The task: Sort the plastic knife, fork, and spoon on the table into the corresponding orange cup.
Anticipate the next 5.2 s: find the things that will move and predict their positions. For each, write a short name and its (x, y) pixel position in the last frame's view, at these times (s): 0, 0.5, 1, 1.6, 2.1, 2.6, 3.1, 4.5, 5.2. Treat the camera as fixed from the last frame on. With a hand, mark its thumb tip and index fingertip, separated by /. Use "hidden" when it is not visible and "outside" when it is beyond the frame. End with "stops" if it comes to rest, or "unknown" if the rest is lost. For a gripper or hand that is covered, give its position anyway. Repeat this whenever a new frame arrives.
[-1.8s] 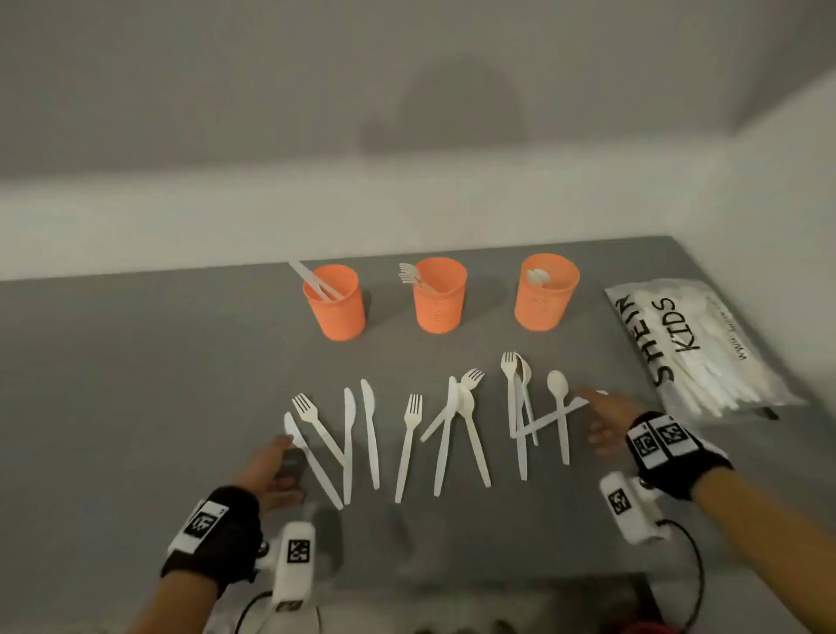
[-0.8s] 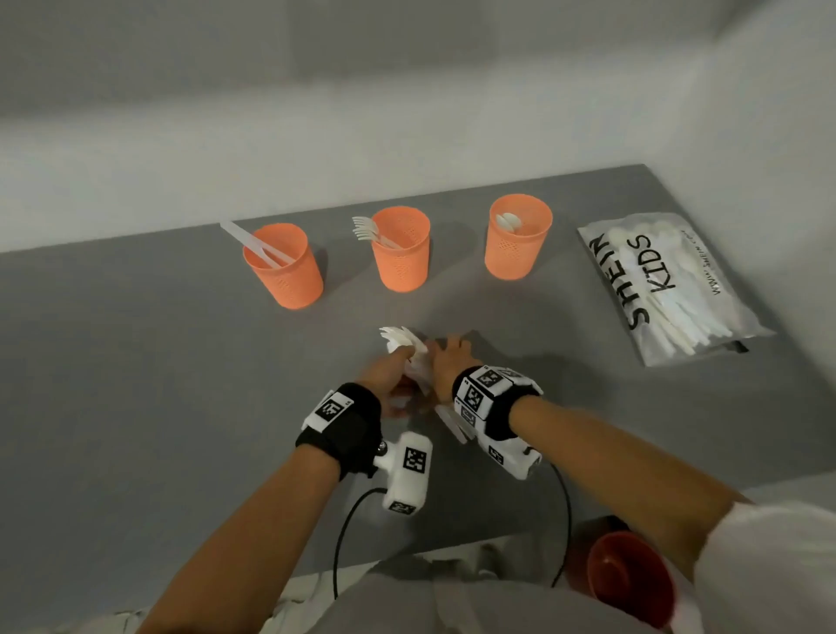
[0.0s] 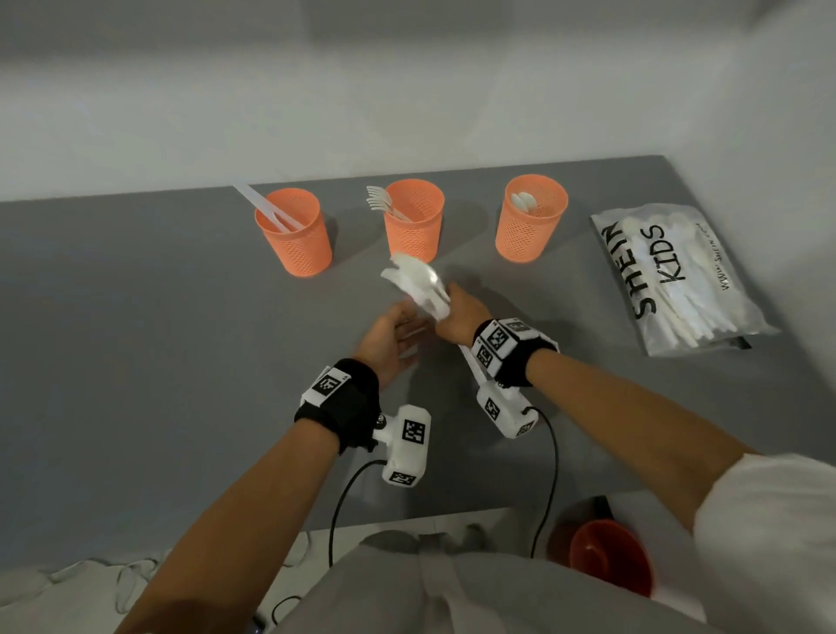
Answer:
bundle of white plastic cutlery: (426, 290) (447, 244) (442, 240) (440, 269) (462, 273) (448, 297) (459, 295) (445, 288) (442, 286)
bunch of white plastic knives: hidden hidden hidden hidden hidden hidden (325, 250) (362, 271) (376, 277)
left hand: (412, 303)/(428, 313) (400, 309)/(442, 328) (431, 277)/(449, 289) (460, 339)/(464, 323) (442, 308)/(438, 318) (449, 260)/(436, 277) (330, 215)/(336, 226) (379, 229)/(397, 252) (409, 238)/(413, 257)
right hand: (434, 324)/(441, 300) (416, 260)/(429, 244) (408, 271)/(418, 256) (405, 283)/(413, 279) (438, 296)/(438, 300) (404, 322)/(420, 305) (425, 302)/(435, 305) (421, 294)/(425, 298) (415, 280)/(402, 285)

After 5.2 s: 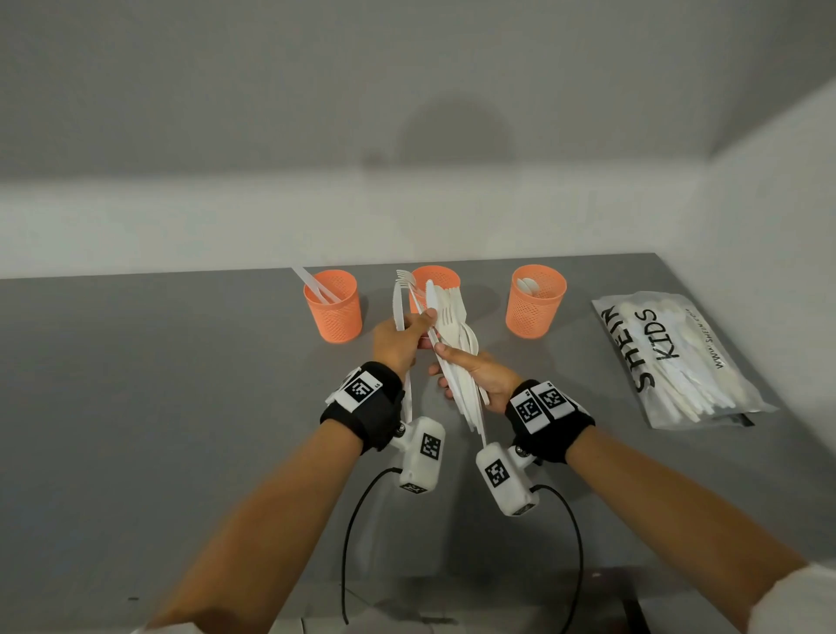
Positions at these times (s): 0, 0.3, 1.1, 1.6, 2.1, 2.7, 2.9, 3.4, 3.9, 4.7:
bundle of white plastic cutlery: (456, 348) (453, 348) (464, 347) (452, 343) (453, 345) (449, 342) (451, 343) (454, 345) (485, 290) (465, 328)
bunch of white plastic knives: (401, 337) (397, 333) (389, 339) (397, 331) (376, 336) (406, 293) (392, 272) (360, 312) (405, 389) (399, 345)
left hand: (430, 307)/(432, 323) (411, 306)/(425, 320) (392, 313)/(403, 322) (425, 309)/(420, 321) (360, 308)/(379, 317) (432, 305)/(427, 307) (405, 277)/(401, 284) (358, 275)/(367, 285) (423, 400)/(445, 399) (442, 316)/(439, 336)
right hand: (433, 342)/(422, 345) (432, 344)/(426, 351) (437, 344)/(435, 349) (427, 354)/(433, 356) (429, 349)/(430, 351) (432, 360)/(435, 346) (432, 364)/(441, 356) (423, 348)/(436, 355) (460, 287)/(466, 305) (437, 342)/(445, 342)

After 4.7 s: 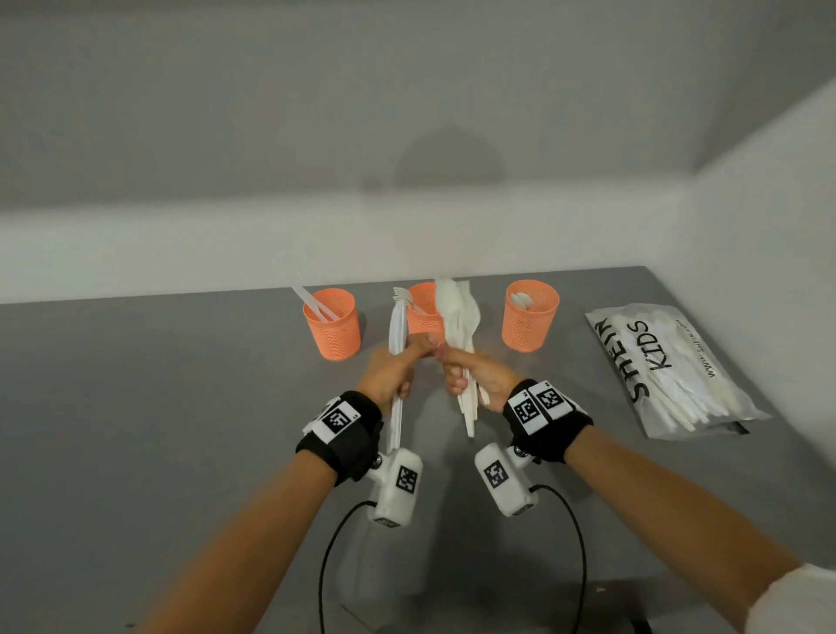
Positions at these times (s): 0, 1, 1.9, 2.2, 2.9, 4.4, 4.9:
bundle of white plastic cutlery: (461, 342) (463, 354) (461, 350) (476, 352) (484, 338) (456, 357) (461, 348)
bunch of white plastic knives: (397, 359) (392, 357) (406, 352) (353, 341) (309, 273) (312, 302) (312, 302)
bunch of white plastic forks: hidden hidden hidden hidden hidden (387, 327) (434, 353)
left hand: (437, 331)/(435, 350) (400, 319)/(414, 337) (427, 337)/(423, 346) (356, 316)/(366, 333) (328, 257)/(320, 267) (426, 334)/(419, 344) (469, 363)/(456, 377)
right hand: (434, 357)/(441, 356) (434, 358)/(439, 360) (431, 349)/(434, 355) (448, 348)/(455, 364) (459, 337)/(467, 349) (442, 371)/(437, 362) (440, 360)/(454, 361)

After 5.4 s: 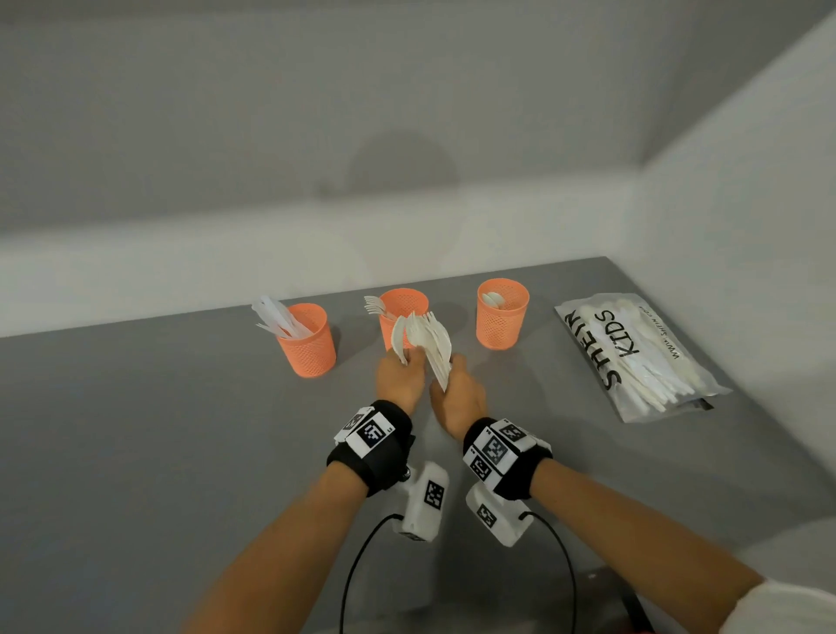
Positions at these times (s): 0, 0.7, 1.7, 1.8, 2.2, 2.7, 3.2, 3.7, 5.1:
bundle of white plastic cutlery: (436, 350) (446, 354) (437, 350) (434, 354) (448, 363) (444, 365) (443, 359) (430, 367) (505, 290)
bunch of white plastic forks: (398, 344) (355, 335) (401, 345) (380, 341) (370, 347) (377, 324) (378, 369) (387, 352) (402, 286)
left hand: (421, 349)/(430, 358) (359, 318)/(374, 323) (425, 339)/(428, 339) (391, 332)/(404, 338) (401, 336)/(399, 347) (396, 323)/(397, 328) (383, 351)/(396, 362) (404, 332)/(417, 357) (407, 282)/(407, 271)
right hand: (433, 380)/(439, 365) (432, 378)/(451, 366) (427, 369)/(442, 358) (423, 380)/(439, 361) (439, 362)/(410, 373) (443, 354)/(426, 373) (434, 361)/(426, 365) (412, 385)/(420, 377) (514, 277)/(502, 256)

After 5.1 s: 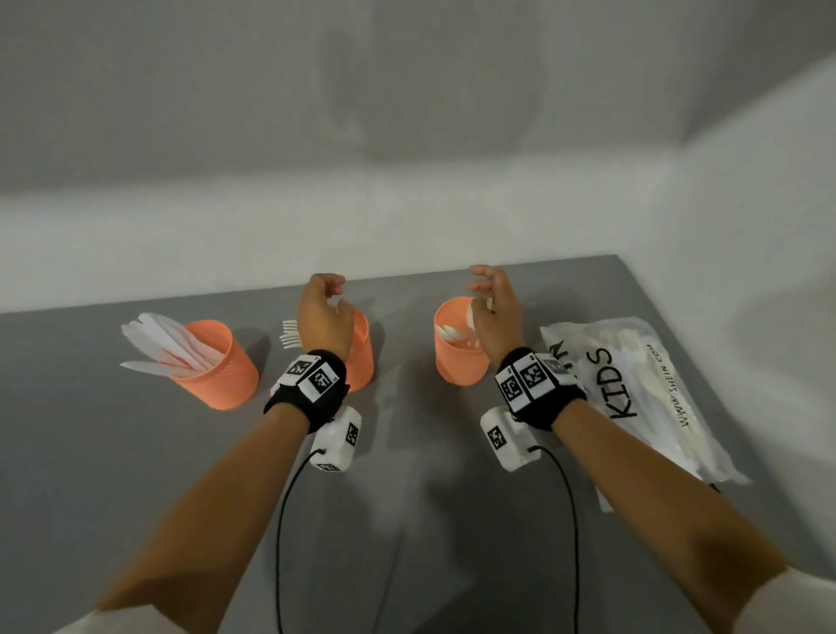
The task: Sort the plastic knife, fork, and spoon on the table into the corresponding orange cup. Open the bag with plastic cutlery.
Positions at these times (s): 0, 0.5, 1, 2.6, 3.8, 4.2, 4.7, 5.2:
left hand: (340, 301)/(341, 286) (321, 314)/(323, 292) unknown
right hand: (482, 304)/(469, 273) (510, 288)/(500, 261) unknown

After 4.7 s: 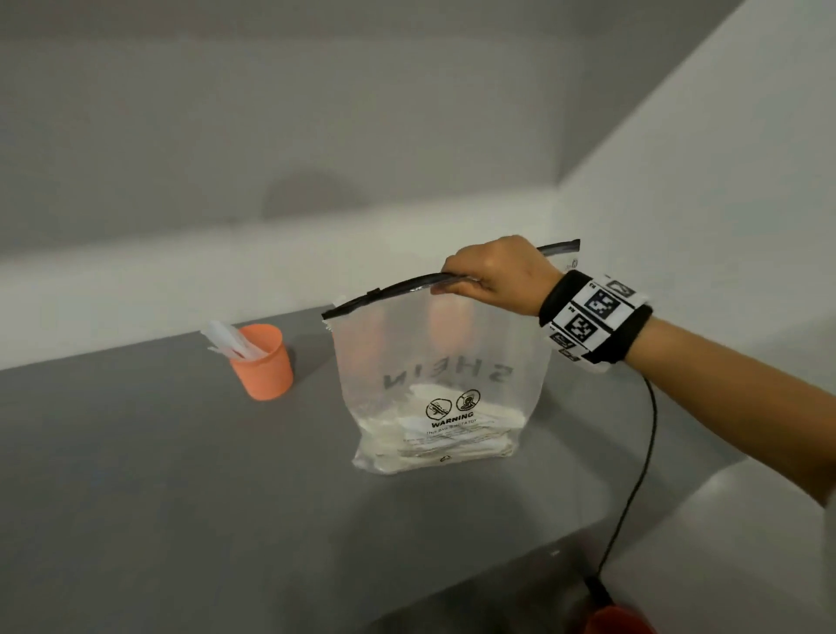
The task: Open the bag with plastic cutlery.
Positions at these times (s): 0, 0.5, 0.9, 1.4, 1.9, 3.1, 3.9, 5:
clear zip bag of plastic cutlery: hidden hidden (414, 388) (421, 387) (415, 383) (435, 403) (429, 404) (433, 431)

